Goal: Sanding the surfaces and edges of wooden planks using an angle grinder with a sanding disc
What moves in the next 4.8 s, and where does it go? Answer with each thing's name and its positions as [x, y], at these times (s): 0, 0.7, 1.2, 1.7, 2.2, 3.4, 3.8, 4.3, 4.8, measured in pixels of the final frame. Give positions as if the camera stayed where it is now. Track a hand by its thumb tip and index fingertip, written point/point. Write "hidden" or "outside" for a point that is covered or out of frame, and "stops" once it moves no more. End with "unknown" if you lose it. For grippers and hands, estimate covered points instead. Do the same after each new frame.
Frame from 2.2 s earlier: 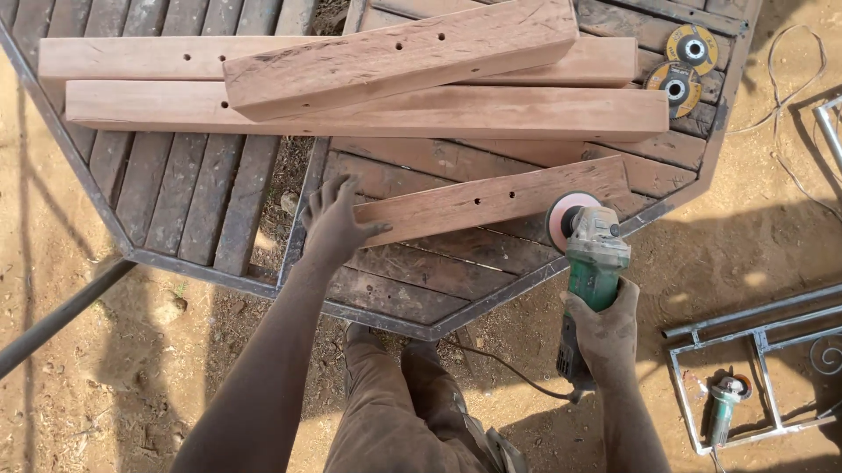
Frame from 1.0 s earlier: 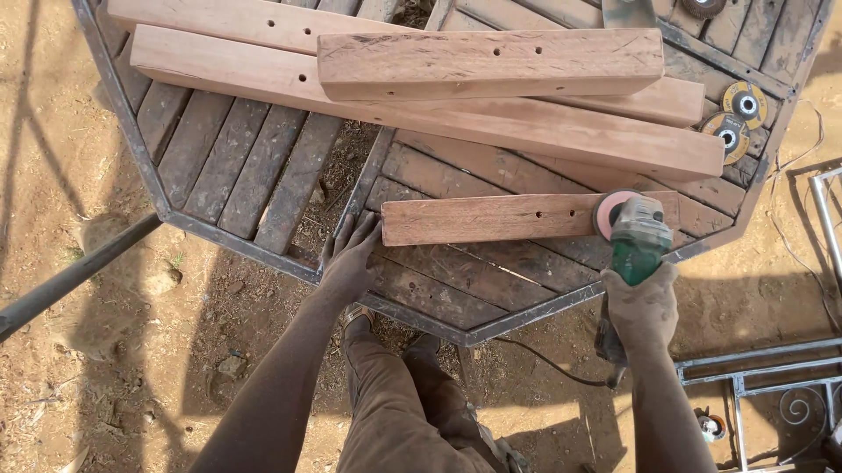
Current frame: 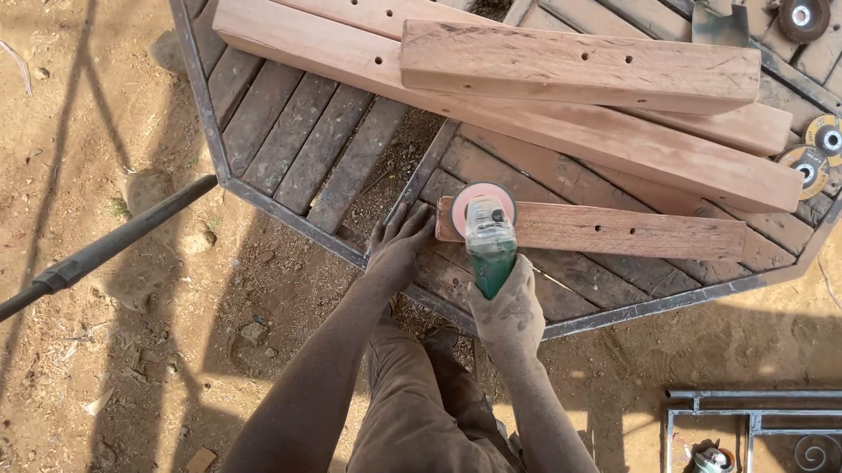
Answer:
green angle grinder with pink sanding disc: [491, 258] [504, 272] [549, 285] [577, 288] [691, 313] [688, 280] [736, 270] [680, 267] [785, 299]
left hand: [415, 252]/[438, 218] [418, 256]/[437, 219] [416, 256]/[437, 222] [431, 232]/[433, 213] [453, 223]/[430, 206] [514, 186]/[499, 172] [531, 173]/[508, 180] [532, 175]/[514, 181] [533, 177]/[516, 182]
right hand: [474, 289]/[518, 260] [484, 301]/[530, 277] [529, 314]/[573, 291] [556, 314]/[599, 297] [659, 328]/[712, 325] [660, 301]/[708, 290] [710, 290]/[758, 277] [666, 296]/[709, 272] [761, 311]/[807, 312]

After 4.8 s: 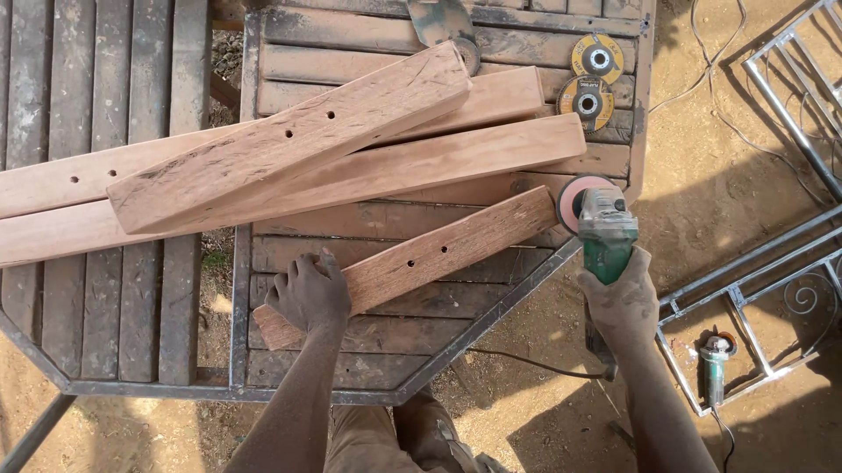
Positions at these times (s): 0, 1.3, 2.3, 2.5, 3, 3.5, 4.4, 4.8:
green angle grinder with pink sanding disc: [606, 250] [512, 277] [446, 300] [532, 276] [376, 315] [483, 293] [369, 330] [350, 350]
left hand: [325, 253]/[317, 263] [327, 255]/[317, 264] [262, 310]/[264, 310] [270, 313]/[270, 307] [260, 314]/[266, 307] [257, 315]/[267, 308] [204, 323]/[270, 300] [198, 323]/[265, 305]
right hand: [589, 273]/[631, 252] [507, 313]/[538, 271] [447, 338]/[472, 296] [511, 303]/[556, 278] [380, 351]/[403, 300] [463, 319]/[505, 298] [359, 365]/[395, 329] [351, 391]/[376, 338]

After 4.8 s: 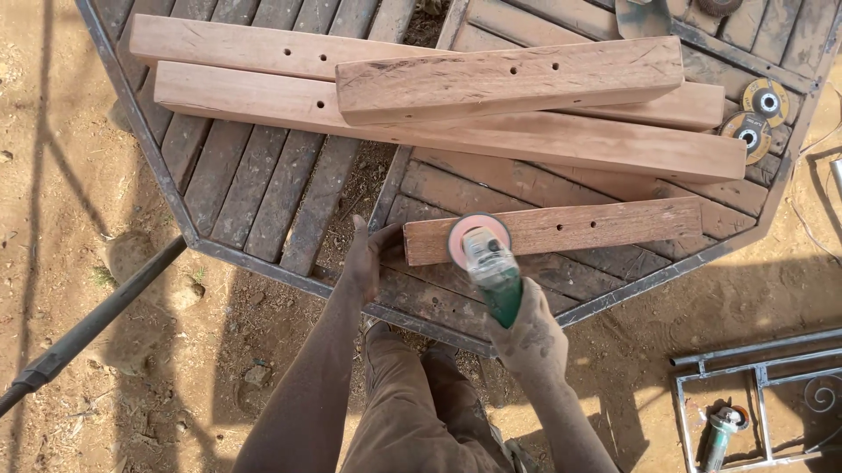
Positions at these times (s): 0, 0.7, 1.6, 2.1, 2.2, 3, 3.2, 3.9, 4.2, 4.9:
green angle grinder with pink sanding disc: [496, 284] [747, 316] [686, 342] [645, 314] [628, 306] [531, 296] [488, 293] [447, 301] [505, 309] [650, 314]
short wooden plank with drilled holes: [554, 229] [551, 230] [543, 233] [553, 249] stops
left hand: [350, 219]/[403, 225] [513, 264]/[511, 196] [498, 251]/[499, 184] [397, 268]/[400, 210] [409, 264]/[401, 216] [402, 256]/[405, 228] [403, 257]/[405, 230] [385, 257]/[404, 232] [374, 261]/[401, 225] [385, 256]/[404, 224]
right hand: [490, 320]/[524, 280] [726, 315]/[755, 322] [664, 349]/[683, 346] [617, 322]/[655, 326] [602, 316]/[650, 316] [500, 315]/[550, 301] [463, 319]/[510, 301] [432, 331]/[472, 298] [478, 332]/[528, 319] [619, 327]/[668, 327]

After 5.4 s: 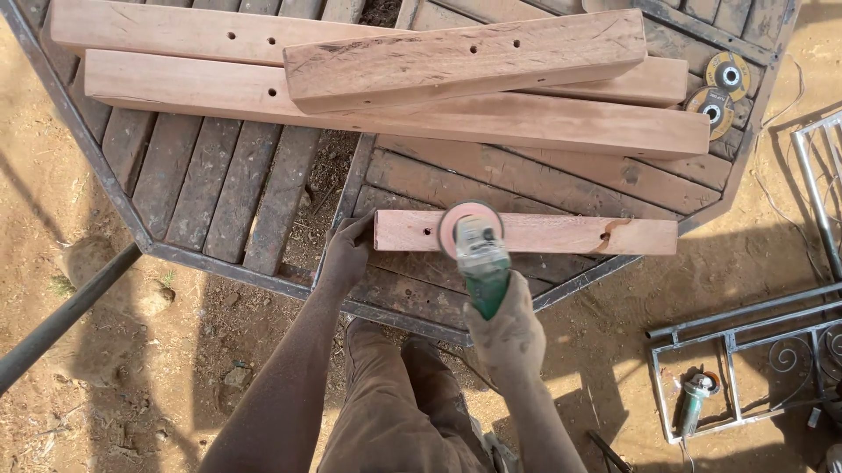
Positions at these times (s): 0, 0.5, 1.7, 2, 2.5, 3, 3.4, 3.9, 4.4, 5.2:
green angle grinder with pink sanding disc: [483, 275] [559, 254] [723, 298] [683, 300] [603, 294] [689, 315] [666, 288] [650, 279] [738, 300] outside
short wooden plank with drilled holes: [526, 234] [525, 233] [526, 233] [523, 235] [518, 228] [532, 231] [515, 230] [517, 231] [517, 231] [538, 259]
left hand: [368, 245]/[377, 211] [367, 239]/[378, 212] [404, 208]/[366, 213] [401, 212]/[384, 225] [397, 215]/[375, 225] [455, 238]/[410, 194] [468, 248]/[485, 209] [471, 252]/[487, 211] [472, 254]/[489, 211] [542, 286]/[547, 238]
right hand: [471, 307]/[509, 277] [539, 282]/[582, 265] [700, 299]/[733, 314] [661, 312]/[695, 312] [589, 325]/[630, 296] [667, 320]/[702, 324] [647, 308]/[686, 292] [635, 302]/[674, 283] [717, 299]/[746, 301] outside

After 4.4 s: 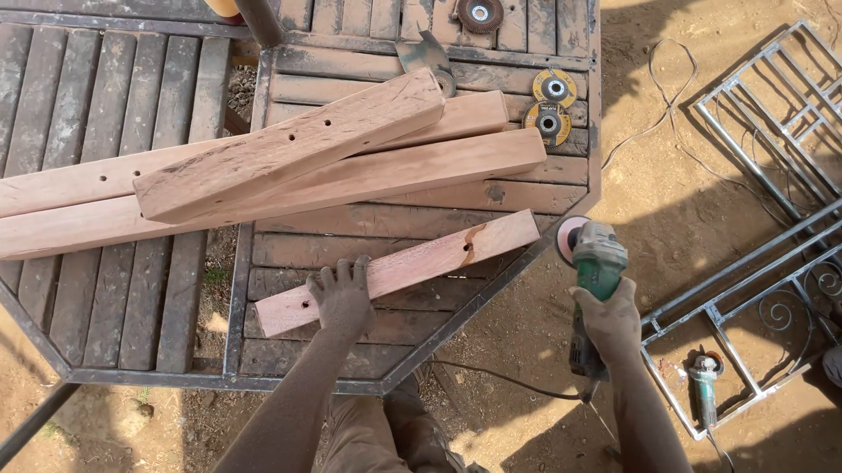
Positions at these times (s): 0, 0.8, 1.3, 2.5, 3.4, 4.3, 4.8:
green angle grinder with pink sanding disc: [596, 284] outside outside [587, 373] [587, 364] [586, 362] [575, 377]
short wooden plank with drilled holes: [399, 271] [417, 292] [425, 298] [435, 308] stops
left hand: [363, 303]/[364, 260] [424, 317]/[424, 271] [523, 303]/[493, 315] [491, 304]/[489, 307] stops
right hand: [574, 289]/[608, 283] outside outside [570, 395]/[592, 381] [581, 397]/[604, 368] [577, 393]/[601, 371] [581, 408]/[592, 368]

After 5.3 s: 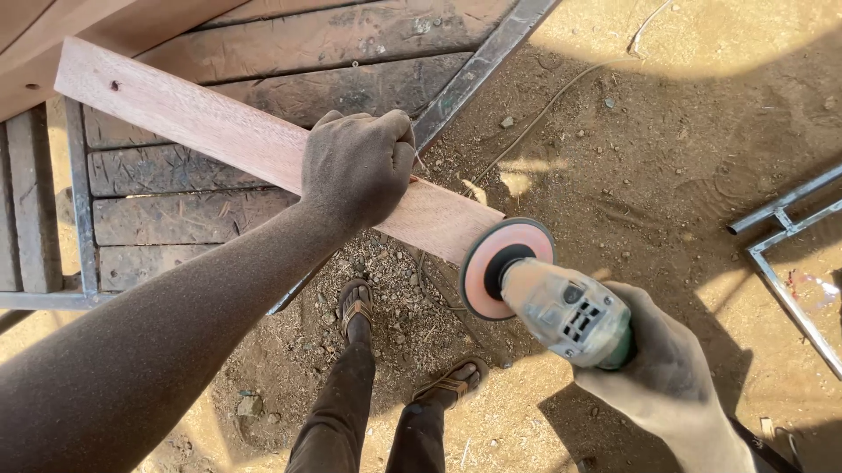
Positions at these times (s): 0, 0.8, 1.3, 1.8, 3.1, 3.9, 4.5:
green angle grinder with pink sanding disc: [563, 310] [575, 315] [569, 307] [568, 317] [561, 322] [578, 302] [497, 333]
short wooden plank with drilled holes: [275, 150] [270, 151] [269, 146] [270, 147] [268, 145] [269, 147] [293, 156]
right hand: [575, 374]/[594, 289] [552, 370]/[583, 306] [552, 370]/[579, 308] [558, 383]/[586, 310] [548, 382]/[567, 304] [552, 336]/[573, 279] [487, 338]/[474, 332]

